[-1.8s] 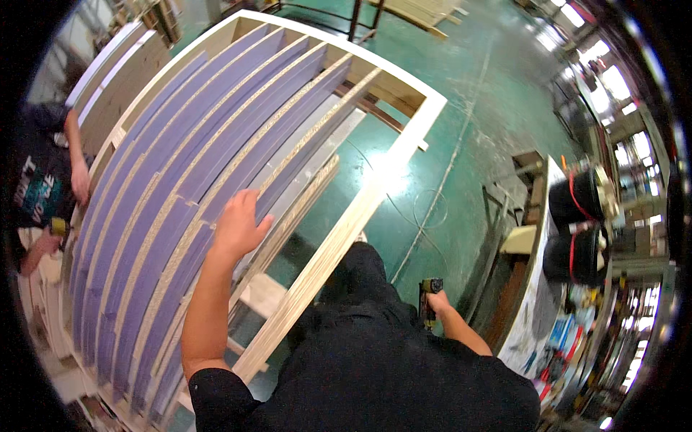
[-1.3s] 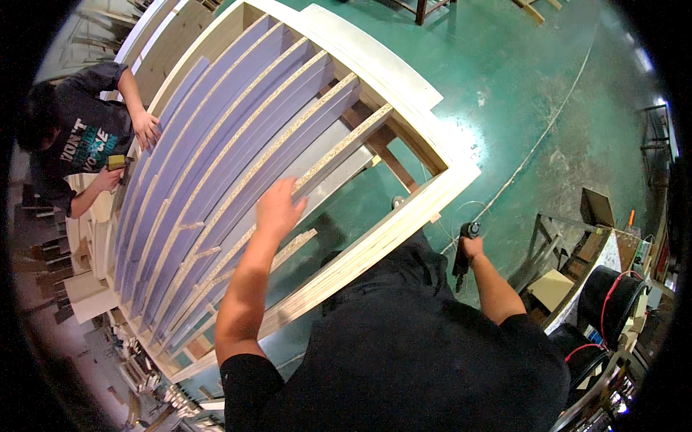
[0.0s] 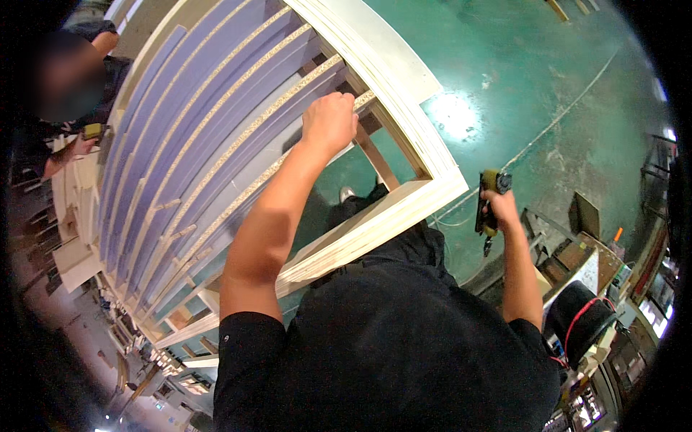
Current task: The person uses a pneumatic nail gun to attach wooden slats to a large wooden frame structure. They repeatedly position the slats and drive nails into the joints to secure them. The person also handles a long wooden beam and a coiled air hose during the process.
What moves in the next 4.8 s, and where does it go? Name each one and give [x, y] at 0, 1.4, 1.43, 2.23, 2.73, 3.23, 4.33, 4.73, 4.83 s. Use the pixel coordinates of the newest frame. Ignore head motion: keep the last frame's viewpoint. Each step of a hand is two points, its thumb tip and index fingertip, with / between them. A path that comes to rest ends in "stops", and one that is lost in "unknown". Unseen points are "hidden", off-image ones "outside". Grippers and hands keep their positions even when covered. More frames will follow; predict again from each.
yellow and black pneumatic nail gun: [491, 197] [416, 97] [416, 96] [441, 145] [329, 317] [192, 406] [142, 300] stops
left hand: [355, 116]/[345, 109] [371, 113]/[368, 106] [371, 113]/[368, 106] [369, 105]/[367, 99] [325, 134]/[321, 100] [176, 301]/[169, 292] [160, 294]/[155, 291] stops
right hand: [485, 194]/[486, 192] [408, 115]/[403, 103] [406, 115]/[403, 103] [429, 162]/[428, 148] [348, 332]/[341, 310] [182, 416]/[204, 395] [147, 308]/[144, 297] [150, 302]/[147, 291] [150, 303]/[146, 291]

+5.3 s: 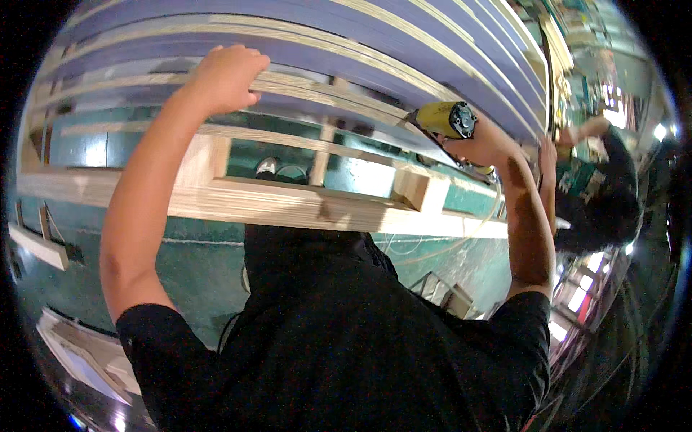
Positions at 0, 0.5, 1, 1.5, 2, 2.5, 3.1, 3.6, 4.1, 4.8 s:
yellow and black pneumatic nail gun: [446, 123] [463, 140] [462, 139] [496, 118] [474, 104] [477, 108] [427, 29] outside outside outside
left hand: [257, 94]/[259, 72] [369, 124]/[376, 104] [372, 124]/[377, 105] [421, 125]/[419, 101] [421, 100]/[426, 92] [421, 98]/[425, 94] [283, 45]/[300, 9] [242, 35]/[250, 17] [241, 40]/[248, 26] [265, 2]/outside
right hand: [446, 146]/[442, 126] [469, 162]/[467, 146] [468, 160]/[466, 144] [492, 133]/[486, 124] [481, 125]/[477, 105] [481, 125]/[478, 107] [431, 53]/[419, 33] [284, 14]/[279, 3] [286, 19]/[282, 8] outside

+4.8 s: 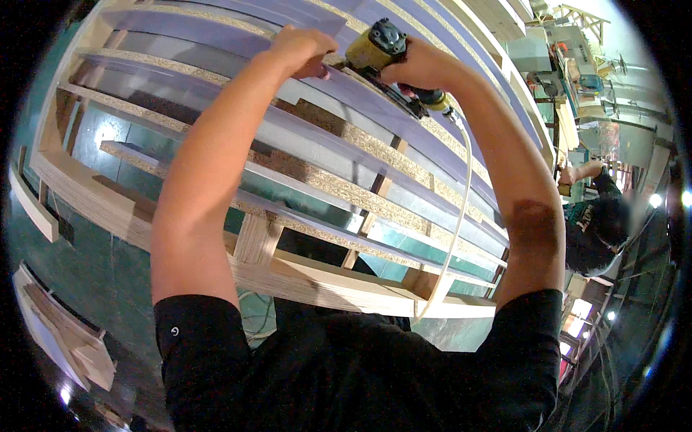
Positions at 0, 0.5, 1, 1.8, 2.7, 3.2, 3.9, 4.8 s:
yellow and black pneumatic nail gun: [381, 56] [372, 50] [479, 145] [494, 169] [500, 140] [506, 140] [393, 20] [407, 25]
left hand: [322, 74]/[328, 52] [325, 74]/[332, 54] [347, 91]/[349, 71] [434, 150]/[439, 137] [458, 132]/[461, 122] [457, 136]/[463, 121] [324, 33]/[334, 13] [332, 32]/[337, 16]
right hand: [384, 78]/[385, 67] [375, 72]/[374, 63] [478, 163]/[476, 154] [495, 187]/[494, 180] [501, 158]/[499, 147] [504, 156]/[504, 149] [404, 42]/[408, 39] [408, 53]/[414, 49]

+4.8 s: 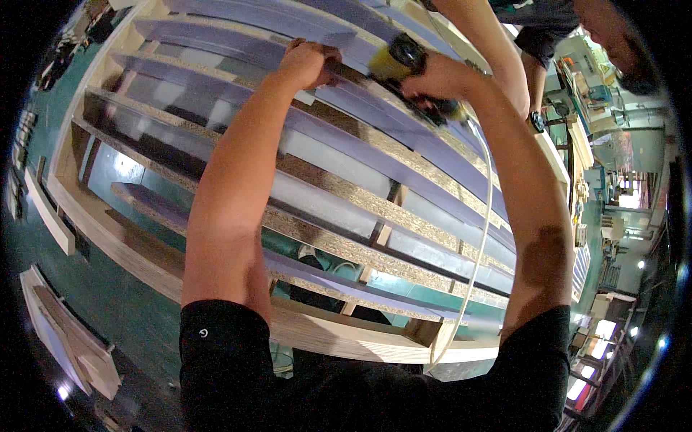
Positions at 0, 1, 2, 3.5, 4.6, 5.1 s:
yellow and black pneumatic nail gun: [402, 67] outside hidden hidden hidden hidden
long plywood beam: [48, 214] [48, 214] [48, 214] [48, 214] [57, 230] [41, 229]
left hand: [332, 78]/[336, 60] [411, 377]/[419, 372] [230, 355]/[228, 350] [70, 327]/[73, 327] [45, 273]/[47, 272] [36, 229]/[40, 227]
right hand: [406, 98]/[412, 92] outside [331, 374]/[332, 372] [59, 275]/[61, 270] [66, 244]/[72, 237] [43, 264]/[51, 255]

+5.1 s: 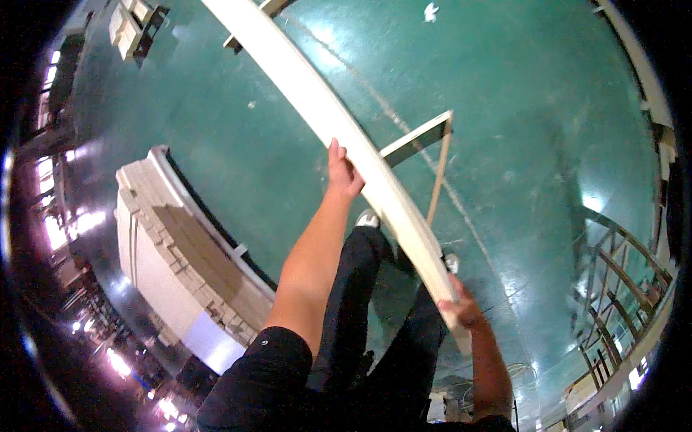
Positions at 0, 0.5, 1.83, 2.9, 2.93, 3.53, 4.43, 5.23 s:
long plywood beam: [359, 151] [430, 296] hidden [604, 392] [604, 392] [607, 382] [609, 362] [599, 365]
long plywood beam: [348, 158] [468, 409] hidden hidden hidden hidden [613, 385] [608, 386]
left hand: [335, 142]/[354, 140] [339, 219]/[370, 197] unknown
right hand: [438, 306]/[449, 277] [441, 402]/[470, 373] unknown

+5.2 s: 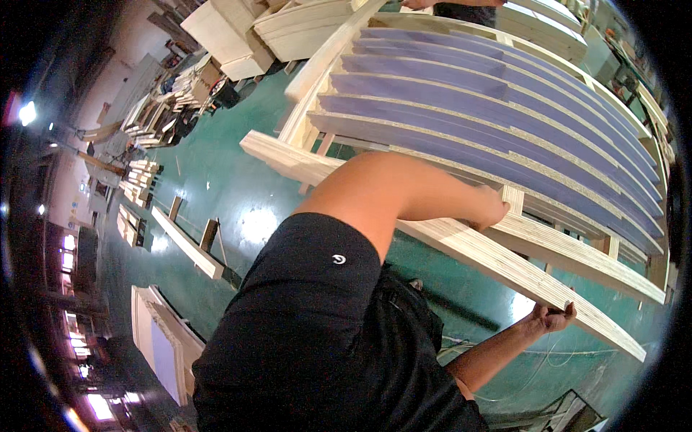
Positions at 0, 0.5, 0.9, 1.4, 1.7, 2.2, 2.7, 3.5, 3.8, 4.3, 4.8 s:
yellow and black pneumatic nail gun: outside outside outside outside outside outside outside outside [451, 405] [396, 301] [297, 302]
long plywood beam: [470, 246] [489, 253] [518, 161] [495, 55] [480, 51] [538, 44] [511, 38] [511, 38] [511, 38] hidden hidden
left hand: [476, 224]/[497, 206] [450, 247]/[487, 205] [467, 137]/[493, 109] [448, 35]/[456, 23] [435, 31]/[437, 19] [475, 36]/[475, 20] [544, 222]/[544, 203] [530, 229]/[549, 204] [538, 261]/[553, 231] [294, 182]/[296, 160] [268, 159]/[293, 171]
right hand: [574, 305]/[573, 289] [585, 293]/[586, 270] [608, 166]/[598, 153] [543, 44]/[546, 50] [523, 44]/[524, 48] [536, 56]/[537, 57] [539, 403]/[541, 406] outside [446, 403]/[446, 403] [399, 309]/[403, 311] [294, 311]/[301, 316]

